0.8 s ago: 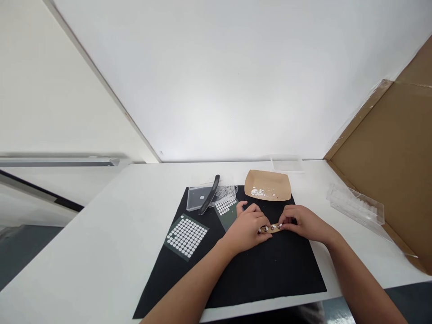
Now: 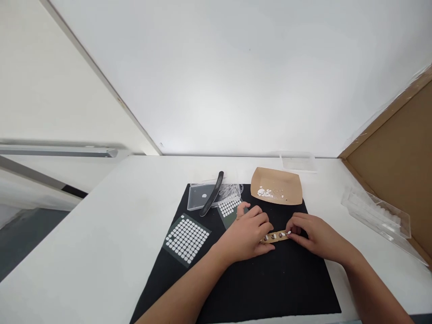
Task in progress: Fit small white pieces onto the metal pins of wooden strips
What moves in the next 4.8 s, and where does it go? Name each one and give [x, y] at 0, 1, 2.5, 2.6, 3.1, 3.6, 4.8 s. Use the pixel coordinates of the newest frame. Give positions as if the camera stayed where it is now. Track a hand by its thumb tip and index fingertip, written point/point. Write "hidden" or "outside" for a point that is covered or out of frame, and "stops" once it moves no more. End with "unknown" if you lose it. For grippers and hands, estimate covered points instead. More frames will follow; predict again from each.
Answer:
small shiny nail-shaped piece: [264, 238] [262, 225] [261, 204] [261, 203] [264, 204] [275, 221] [274, 218]
left hand: [273, 247]/[270, 232] [261, 225]/[264, 227] [263, 206]/[263, 205] [263, 206]/[263, 206] [265, 207]/[263, 207] [276, 223]/[276, 221] [277, 221]/[275, 220]
right hand: [291, 233]/[289, 235] [293, 242]/[289, 235] [300, 210]/[294, 212] [300, 210]/[294, 212] [301, 212]/[298, 199] [281, 224]/[277, 218] [282, 219]/[275, 215]

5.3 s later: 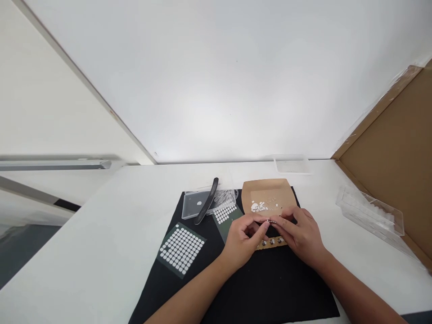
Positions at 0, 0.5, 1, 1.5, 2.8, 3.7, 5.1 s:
small shiny nail-shaped piece: [269, 221] [270, 225] [273, 226] [273, 230] [272, 238] [273, 237] [275, 235]
left hand: [269, 223]/[269, 222] [268, 225]/[270, 228] [270, 227]/[271, 225] [270, 231]/[273, 230] [268, 238]/[270, 237] [272, 239]/[271, 236] [274, 235]/[273, 235]
right hand: [278, 221]/[271, 217] [273, 231]/[270, 227] [275, 228]/[273, 228] [273, 233]/[276, 236] [273, 242]/[277, 252] [274, 242]/[278, 248] [278, 238]/[276, 242]

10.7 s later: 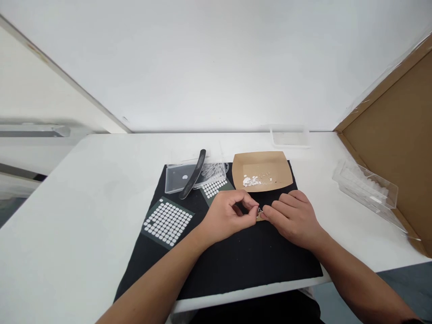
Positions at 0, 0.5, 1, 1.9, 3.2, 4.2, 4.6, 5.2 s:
small shiny nail-shaped piece: [260, 211] [261, 210] [261, 212] [266, 213] [268, 220] [261, 216] stops
left hand: [256, 210]/[256, 212] [255, 213]/[258, 211] [261, 220]/[259, 213] [264, 218]/[265, 211] [263, 224]/[267, 226] [250, 214]/[255, 221] stops
right hand: [263, 212]/[269, 214] [265, 209]/[270, 214] [262, 213]/[267, 215] [266, 212]/[268, 216] [270, 219]/[267, 219] [262, 218]/[262, 219] stops

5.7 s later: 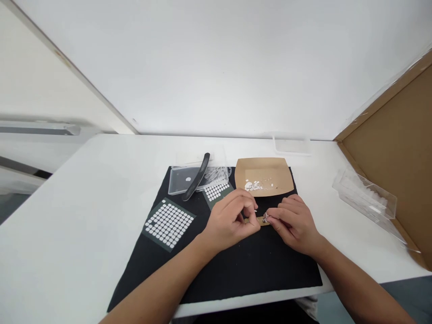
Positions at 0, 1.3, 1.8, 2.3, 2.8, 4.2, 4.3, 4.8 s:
small shiny nail-shaped piece: [267, 217] [265, 218] [265, 224] [264, 224] [256, 225] [250, 221] stops
left hand: [249, 211]/[252, 217] [263, 227]/[265, 208] [265, 232]/[270, 221] [266, 229]/[266, 224] [258, 227]/[260, 226] [249, 223]/[251, 223] stops
right hand: [268, 217]/[267, 218] [264, 219]/[265, 219] [264, 224]/[263, 221] [265, 223]/[264, 222] [259, 233]/[259, 216] [262, 225]/[256, 217] [262, 225]/[257, 218] [256, 224]/[256, 220]

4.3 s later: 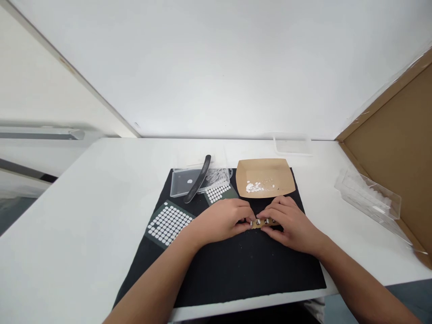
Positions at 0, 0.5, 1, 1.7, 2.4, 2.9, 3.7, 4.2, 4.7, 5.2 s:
small shiny nail-shaped piece: [258, 222] [259, 222] [259, 224] [268, 224] [270, 229] [273, 225] [269, 221] stops
left hand: [252, 225]/[253, 225] [250, 226]/[253, 226] [248, 226]/[251, 227] [263, 227]/[270, 226] [264, 228]/[265, 231] [267, 226]/[272, 224] [263, 220]/[271, 219] [263, 220]/[273, 222] [265, 226]/[271, 228] [269, 225]/[271, 228]
right hand: [264, 226]/[259, 220] [258, 225]/[259, 222] [260, 223]/[260, 224] [268, 225]/[266, 226] [267, 237]/[267, 232] [269, 230]/[273, 228] [268, 224]/[272, 226] [268, 225]/[272, 227] [268, 229]/[270, 228] [270, 229]/[271, 231]

